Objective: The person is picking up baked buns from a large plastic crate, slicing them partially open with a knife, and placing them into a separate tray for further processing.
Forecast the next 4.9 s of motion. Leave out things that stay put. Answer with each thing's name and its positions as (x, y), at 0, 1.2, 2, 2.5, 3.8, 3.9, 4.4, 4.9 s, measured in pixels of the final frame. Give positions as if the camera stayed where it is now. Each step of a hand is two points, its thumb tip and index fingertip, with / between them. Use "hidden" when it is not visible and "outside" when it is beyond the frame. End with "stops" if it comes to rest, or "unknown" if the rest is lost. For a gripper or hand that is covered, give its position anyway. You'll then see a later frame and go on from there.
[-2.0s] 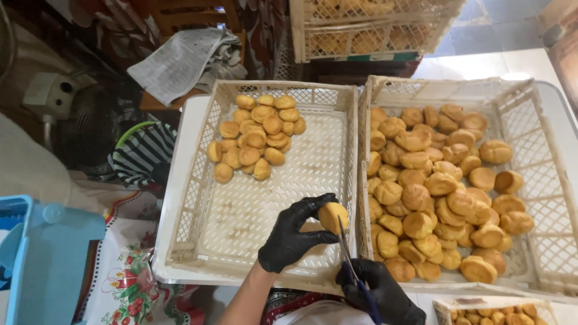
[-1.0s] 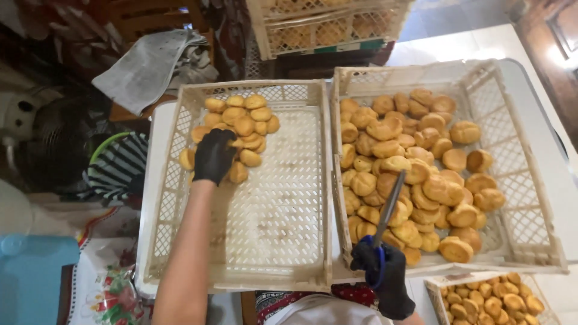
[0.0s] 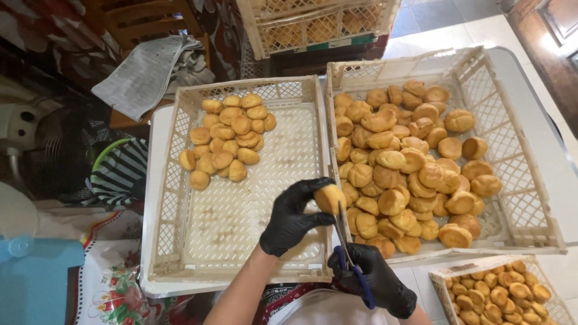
blue-handled scissors: (349, 256) (359, 236) (348, 260) (344, 257) (371, 223) (369, 223) (350, 239) (342, 265)
golden bun: hidden (223, 156) (302, 175) (318, 196) hidden hidden hidden hidden
golden bun: (238, 171) (238, 171) (238, 171) (238, 171) (246, 171) (249, 175) (268, 174) (298, 188)
left hand: (335, 221)/(328, 181) (230, 164)/(217, 157) (298, 179)/(299, 154) (318, 199)/(326, 178) (250, 173)/(246, 159) (253, 179)/(254, 168) (278, 183)/(269, 161) (307, 210)/(290, 172)
right hand: (333, 276)/(334, 269) (340, 245)/(353, 253) (333, 275)/(337, 278) (327, 271)/(332, 271) (355, 232)/(352, 239) (355, 230)/(351, 241) (334, 251)/(338, 256) (332, 280)/(333, 275)

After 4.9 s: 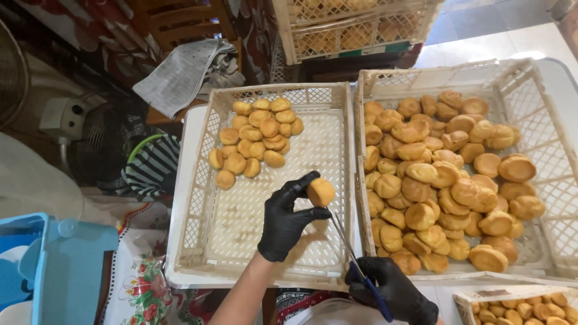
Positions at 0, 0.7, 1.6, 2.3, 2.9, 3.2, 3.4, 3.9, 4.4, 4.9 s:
blue-handled scissors: (360, 273) (425, 252) (403, 238) (378, 269) (384, 264) (417, 244) (409, 238) (382, 232) (383, 232) (355, 272)
golden bun: (321, 191) (454, 167) hidden hidden hidden hidden hidden hidden hidden hidden
golden bun: (252, 167) (252, 167) (249, 150) (339, 183) (386, 221) hidden hidden hidden hidden hidden
golden bun: (225, 179) (225, 179) (225, 179) (225, 179) (225, 179) (225, 179) (241, 178) (278, 176) (342, 212) (301, 185)
left hand: (329, 213)/(315, 175) (442, 190)/(416, 130) (248, 158)/(243, 142) (337, 187)/(338, 163) (382, 222)/(397, 212) (387, 173)/(388, 148) (257, 164)/(252, 165) (281, 185)/(281, 173) (360, 226)/(348, 193) (318, 207)/(299, 171)
right hand: (349, 286)/(351, 281) (404, 259)/(396, 266) (383, 244)/(381, 246) (361, 283)/(364, 282) (364, 286)/(375, 286) (404, 246)/(392, 265) (387, 240)/(383, 256) (363, 240)/(363, 237) (367, 243)/(363, 235) (340, 290)/(347, 291)

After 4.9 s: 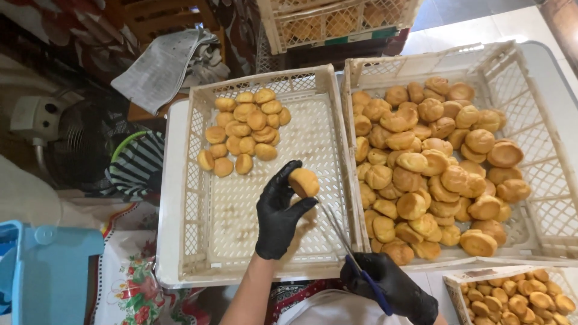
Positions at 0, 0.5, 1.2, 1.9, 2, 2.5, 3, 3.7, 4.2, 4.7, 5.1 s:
blue-handled scissors: (356, 265) (350, 263) (400, 232) (354, 261) (352, 262) (377, 242) (398, 237) (356, 263) (352, 261) (398, 242) (376, 241)
golden bun: (303, 182) (333, 214) hidden hidden hidden hidden hidden hidden hidden hidden hidden
golden bun: (244, 163) (244, 163) (245, 162) (305, 172) (309, 178) (355, 192) hidden hidden hidden hidden hidden
golden bun: (266, 152) (266, 152) (266, 152) (266, 152) (266, 152) (266, 152) (268, 157) (313, 179) (331, 206) hidden hidden
golden bun: hidden hidden hidden hidden hidden hidden (264, 115) (264, 115) (264, 115) (279, 117) (290, 119)
left hand: (314, 201)/(294, 165) (337, 239)/(320, 174) (251, 166)/(242, 161) (320, 198)/(299, 159) (322, 206)/(305, 166) (360, 211)/(362, 183) (275, 160)/(264, 156) (303, 181)/(311, 163) (326, 208)/(336, 192) (297, 124)/(280, 117) (294, 132)/(285, 108)
right hand: (342, 284)/(348, 284) (343, 288)/(344, 282) (385, 232)/(372, 249) (343, 274)/(342, 266) (339, 280)/(338, 272) (362, 262)/(364, 258) (380, 241)/(374, 248) (344, 281)/(344, 278) (343, 281)/(348, 280) (387, 257)/(376, 254) (358, 250)/(360, 255)

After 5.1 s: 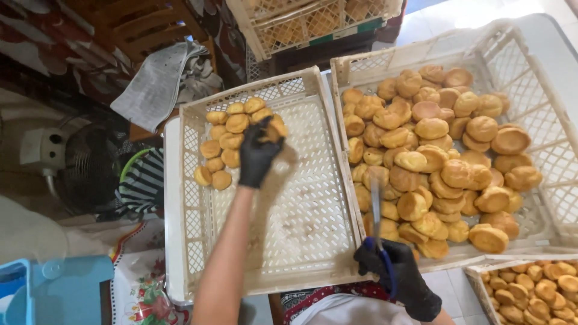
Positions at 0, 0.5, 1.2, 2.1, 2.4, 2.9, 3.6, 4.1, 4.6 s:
blue-handled scissors: (377, 242) (366, 264) (406, 234) (367, 263) (367, 264) (402, 237) (379, 239) (360, 267) (378, 247)
golden bun: (274, 130) (324, 173) (408, 151) hidden hidden hidden hidden hidden hidden
golden bun: hidden (260, 143) (260, 143) (323, 171) (334, 190) (409, 167) hidden hidden hidden
golden bun: hidden hidden hidden hidden hidden hidden (262, 144) (305, 178) (361, 201)
left hand: (283, 140)/(272, 117) (325, 190)/(310, 156) (401, 176)/(388, 120) (332, 193)/(313, 156) (339, 213)/(328, 173) (397, 190)/(390, 135) (275, 150)/(254, 124) (316, 198)/(297, 161) (363, 220)/(373, 186)
right hand: (359, 253)/(363, 258) (352, 279)/(353, 277) (389, 243)/(382, 254) (352, 277)/(352, 274) (351, 280)/(351, 278) (388, 248)/(377, 256) (366, 246)/(359, 255) (346, 282)/(345, 278) (371, 257)/(366, 260)

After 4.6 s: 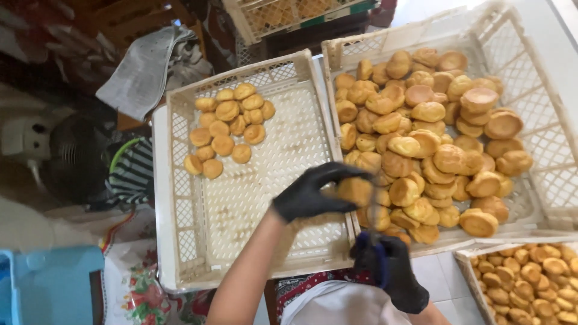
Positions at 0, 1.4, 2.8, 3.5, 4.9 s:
blue-handled scissors: (373, 237) (341, 261) (375, 227) (349, 255) (392, 231)
golden bun: (193, 164) (279, 176) hidden hidden hidden
golden bun: (212, 168) (212, 168) (234, 172) (285, 179) hidden
left hand: (358, 209)/(368, 174) (270, 179)/(267, 156) (241, 174)/(233, 158) (295, 181)/(299, 159) (254, 168)/(240, 150)
right hand: (365, 246)/(361, 249) (330, 281)/(327, 275) (362, 237)/(357, 242) (344, 277)/(335, 271) (377, 241)/(369, 238)

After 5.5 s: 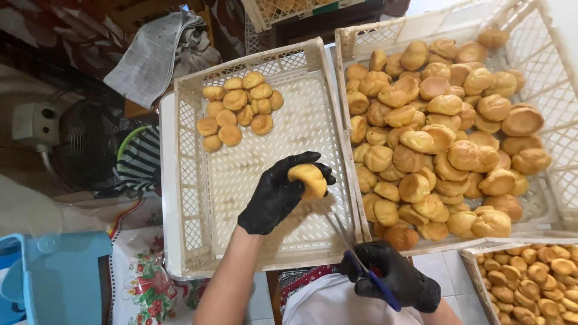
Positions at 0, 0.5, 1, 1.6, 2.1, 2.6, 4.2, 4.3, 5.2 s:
blue-handled scissors: (360, 265) (359, 264) (396, 246) (390, 229) (366, 247) (364, 251) hidden hidden (341, 160)
golden bun: (308, 181) (319, 199) (394, 172) hidden hidden hidden hidden hidden hidden
golden bun: (262, 124) (262, 124) (262, 124) (265, 126) (328, 149) (342, 175) hidden hidden hidden
golden bun: (275, 99) (275, 99) (275, 99) (275, 99) (275, 99) (275, 99) (286, 73) (299, 79) (300, 79)
golden bun: (229, 135) (229, 135) (229, 135) (229, 135) (229, 135) (229, 135) (252, 154) (252, 157) (259, 207)
golden bun: hidden hidden hidden hidden (229, 118) (229, 118) (250, 136) (250, 138) (261, 186)
golden bun: hidden hidden hidden hidden (264, 90) (264, 90) (285, 93) (285, 94) (297, 129)
golden bun: hidden hidden hidden hidden (267, 105) (267, 105) (282, 109) (281, 110) (300, 151)
left hand: (300, 187)/(317, 156) (315, 203)/(328, 181) (390, 196)/(389, 140) (268, 136)/(264, 126) (332, 171)/(314, 129) (344, 197)/(332, 156) (268, 91)/(249, 73) (282, 92)/(270, 68) (268, 137)/(266, 127)
right hand: (350, 286)/(345, 273) (347, 287)/(341, 275) (381, 256)/(379, 253) (374, 240)/(370, 233) (350, 257)/(352, 255) (351, 267)/(346, 258) unknown

